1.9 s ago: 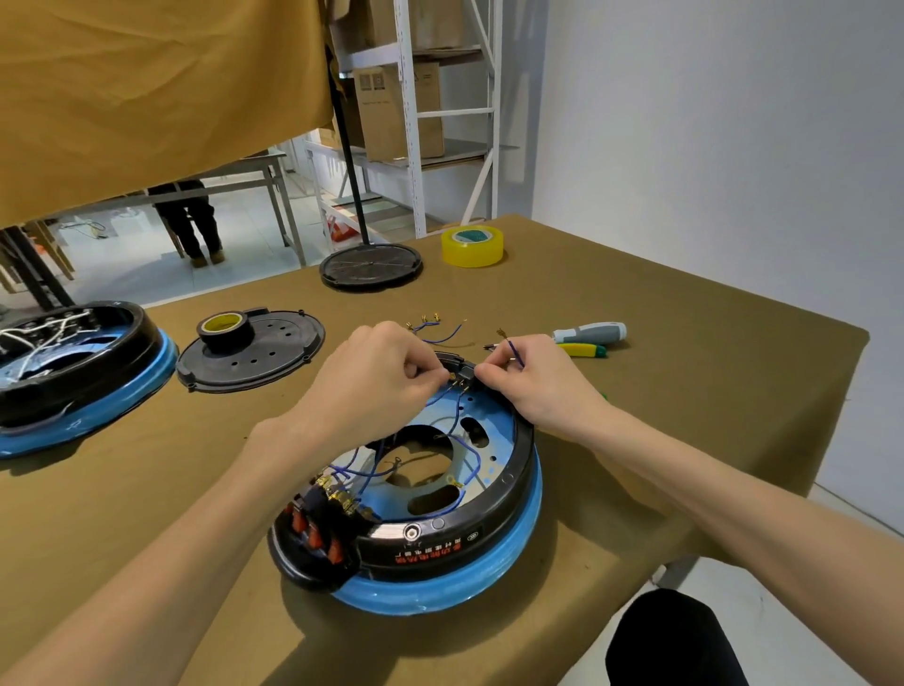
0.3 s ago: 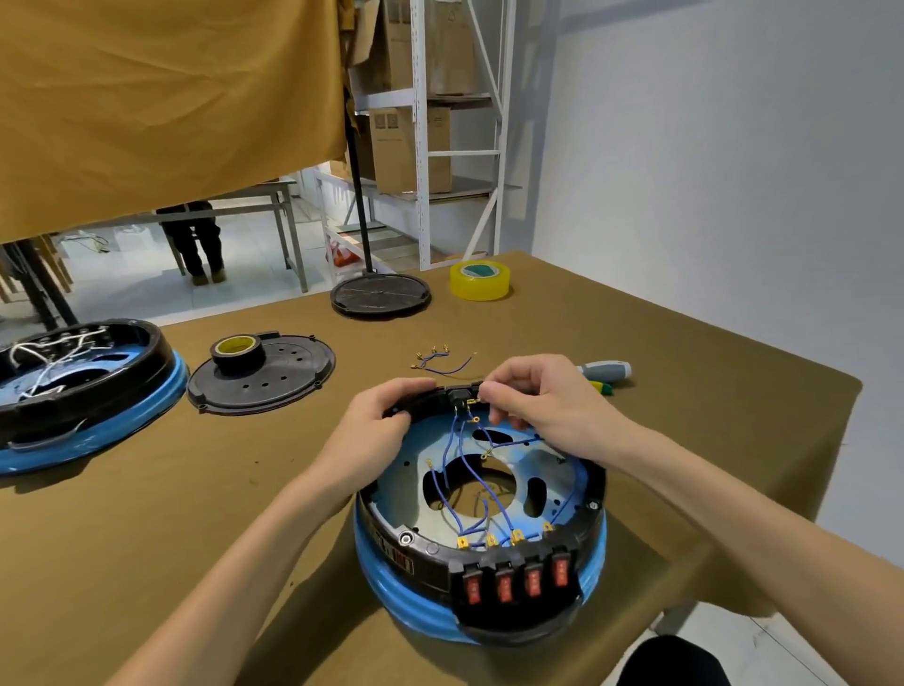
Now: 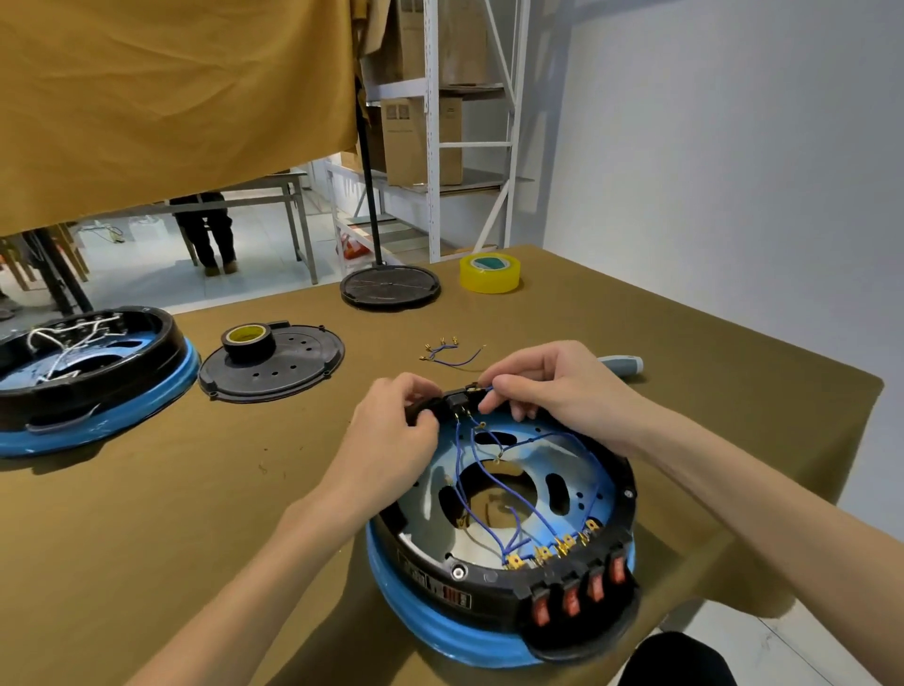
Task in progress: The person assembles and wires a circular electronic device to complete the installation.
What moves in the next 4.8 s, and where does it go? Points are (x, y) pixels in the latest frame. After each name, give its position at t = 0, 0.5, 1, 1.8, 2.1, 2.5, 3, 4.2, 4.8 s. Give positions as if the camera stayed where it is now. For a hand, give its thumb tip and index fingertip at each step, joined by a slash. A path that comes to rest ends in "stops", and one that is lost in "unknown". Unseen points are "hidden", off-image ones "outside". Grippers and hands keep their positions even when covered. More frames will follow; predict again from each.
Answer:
round black and blue device with red switches: (500, 521) (499, 521) (503, 525) (504, 525) (502, 524) (501, 522) (501, 514) (462, 493) (482, 479)
single blue wire with brass terminals: (528, 440) (516, 438) (496, 447) (479, 449) (477, 448) (477, 447) (475, 442) (459, 421) (470, 407)
left hand: (423, 408)/(445, 388) (472, 404)/(477, 388) (429, 388)/(448, 374) (432, 392)/(454, 383) (431, 393)/(453, 384) (432, 393)/(453, 384) (430, 390)/(451, 381) (392, 381)/(411, 389) (448, 368)/(456, 366)
right hand: (500, 382)/(483, 386) (488, 401)/(485, 410) (473, 415)/(475, 427) (468, 413)/(469, 423) (463, 409)/(470, 417) (462, 404)/(469, 412) (456, 403)/(472, 419) (541, 412)/(542, 402) (464, 394)/(449, 377)

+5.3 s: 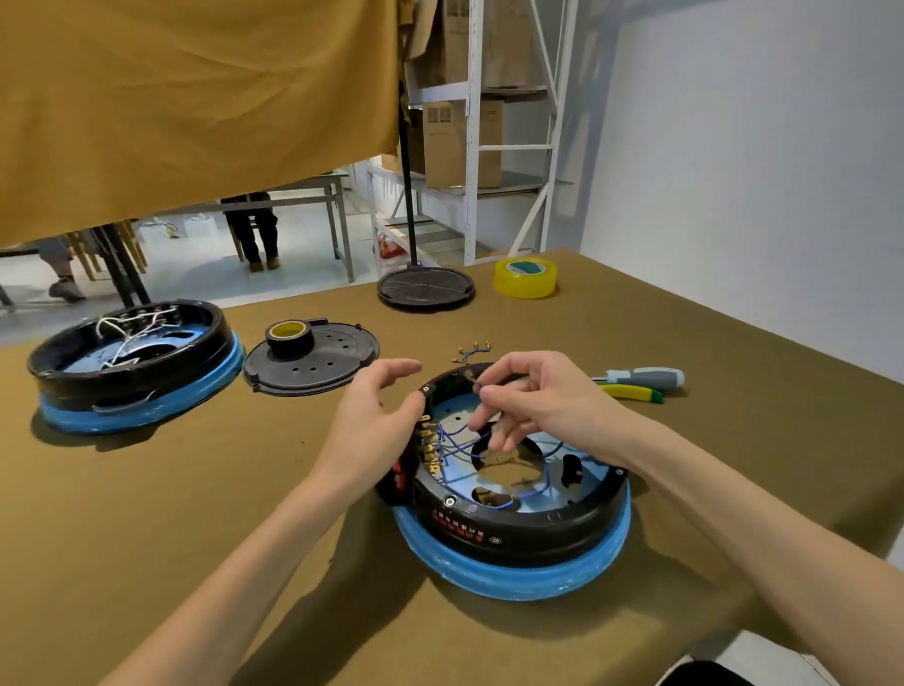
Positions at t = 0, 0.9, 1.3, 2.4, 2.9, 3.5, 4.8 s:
round black and blue device with red switches: (508, 481) (515, 490) (517, 492) stops
single blue wire with brass terminals: (497, 421) (482, 462) (485, 451) (464, 471) stops
left hand: (420, 389)/(423, 361) (423, 398)/(442, 373) (425, 400)/(441, 375) (424, 398)/(441, 374) (414, 393)/(439, 381) stops
right hand: (482, 394)/(477, 394) (466, 447)/(465, 465) (470, 436)/(473, 452) (440, 457)/(450, 470) (442, 463)/(449, 475) (439, 463)/(446, 475) (433, 463)/(446, 465)

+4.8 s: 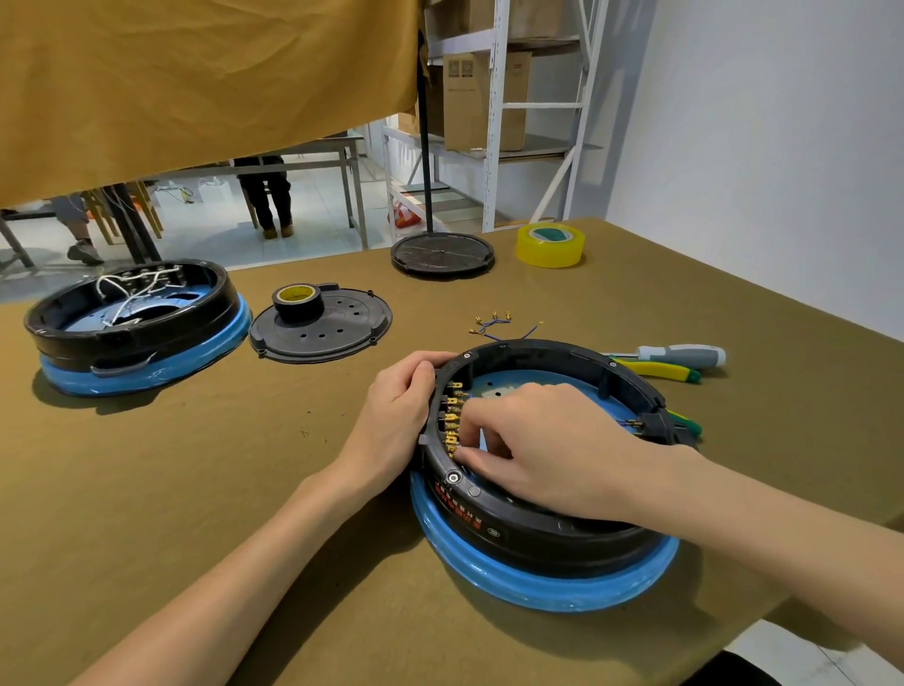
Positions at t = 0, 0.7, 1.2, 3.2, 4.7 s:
yellow and green pliers: (655, 376) (655, 376) (651, 377) (572, 454) (634, 334)
single blue wire with brass terminals: (480, 451) (546, 422) stops
left hand: (425, 359)/(459, 356) (461, 370)/(465, 342) (448, 361)/(464, 340) (445, 363)/(464, 344) (439, 363)/(461, 344)
right hand: (449, 441)/(463, 444) (603, 304)/(592, 306) (624, 381)/(612, 359) (521, 464)/(550, 503) (597, 339)/(620, 356)

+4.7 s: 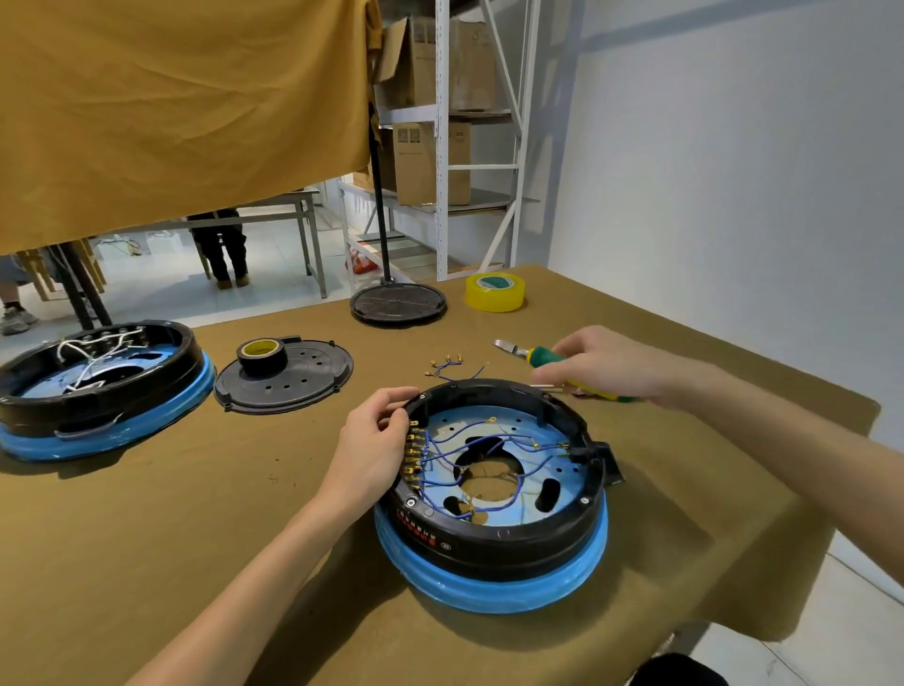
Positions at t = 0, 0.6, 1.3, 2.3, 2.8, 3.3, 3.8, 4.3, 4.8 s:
yellow and green pliers: (557, 371) (589, 405) stops
blue jumper wire with several brass connectors: (452, 368) (452, 368) (426, 346) (438, 385) (439, 406) (436, 465) (432, 466) (424, 465) (436, 454)
left hand: (397, 405)/(416, 386) (401, 405)/(420, 388) (404, 402)/(422, 384) (438, 398)/(444, 416) (427, 414)/(432, 422) (380, 417)/(401, 400) (380, 417)/(400, 401) (381, 415)/(402, 403) (383, 414)/(404, 409)
right hand: (527, 376)/(549, 389) (531, 350)/(529, 344) (436, 335)/(437, 343) (434, 419)/(429, 421) (426, 435)/(423, 445) (419, 467)/(418, 476) (424, 468)/(420, 476) (409, 469)/(412, 478) (435, 430)/(438, 437)

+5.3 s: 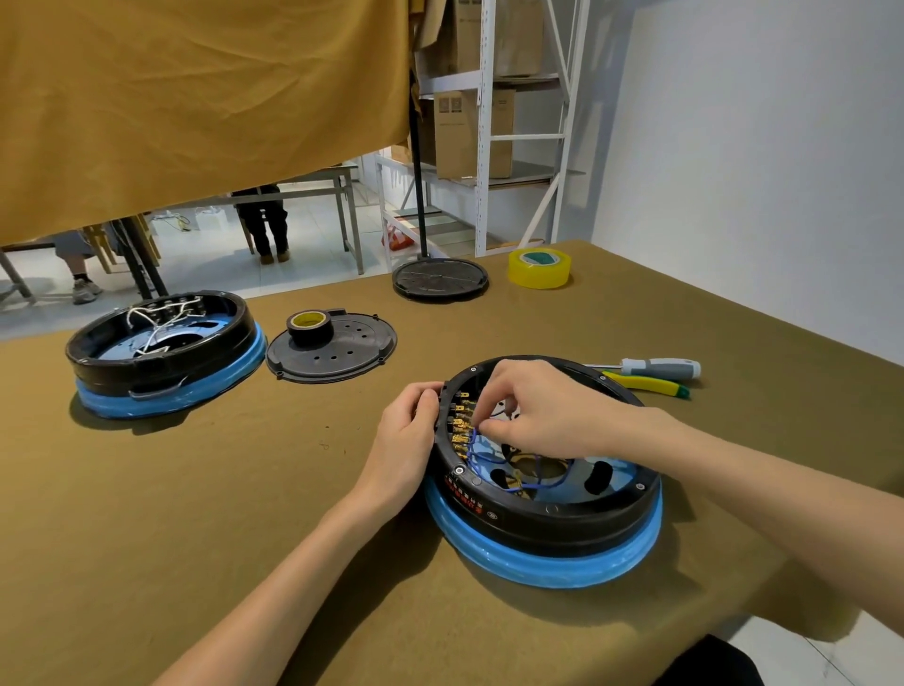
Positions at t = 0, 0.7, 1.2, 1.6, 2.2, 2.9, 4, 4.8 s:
blue jumper wire with several brass connectors: (480, 431) (481, 430) (481, 428) (491, 416) (491, 416) (486, 418) (495, 413) (491, 408)
left hand: (432, 388)/(455, 388) (432, 388)/(454, 387) (430, 393)/(454, 387) (440, 381)/(464, 383) (451, 389)/(474, 376) (448, 383)/(452, 369) (449, 385)/(480, 404) (448, 387)/(475, 381)
right hand: (477, 418)/(468, 426) (475, 419)/(467, 423) (473, 415)/(465, 416) (493, 406)/(485, 387) (487, 410)/(479, 413) (483, 409)/(472, 413) (506, 404)/(497, 380) (490, 396)/(491, 404)

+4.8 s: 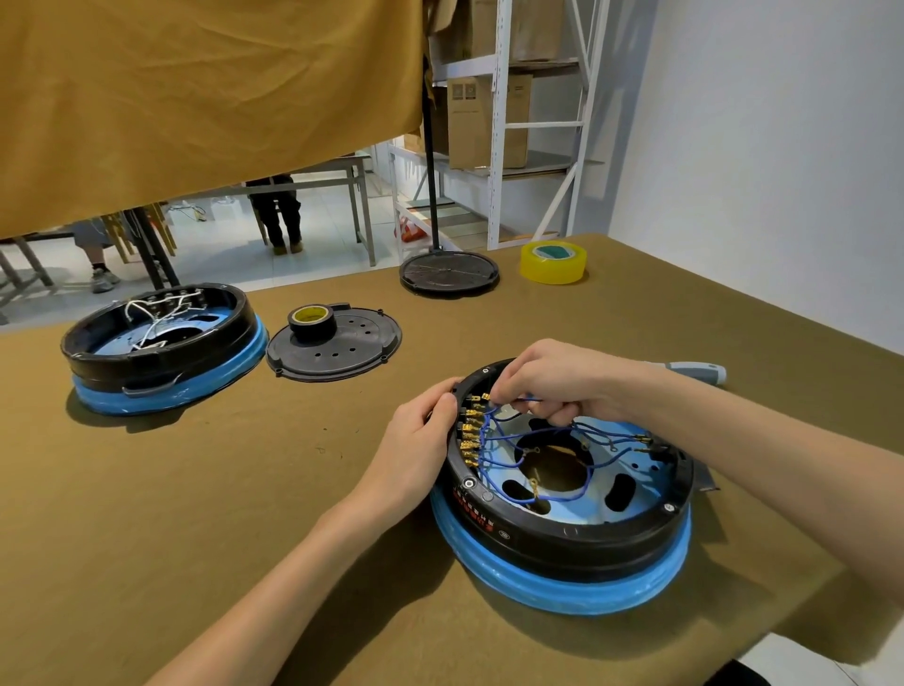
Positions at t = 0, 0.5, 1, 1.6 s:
left hand: (451, 391)/(479, 386) (452, 386)/(457, 367) (452, 390)/(457, 374) (460, 419)/(453, 383)
right hand: (496, 402)/(497, 409) (486, 400)/(487, 412) (487, 399)/(491, 406) (520, 352)/(512, 345)

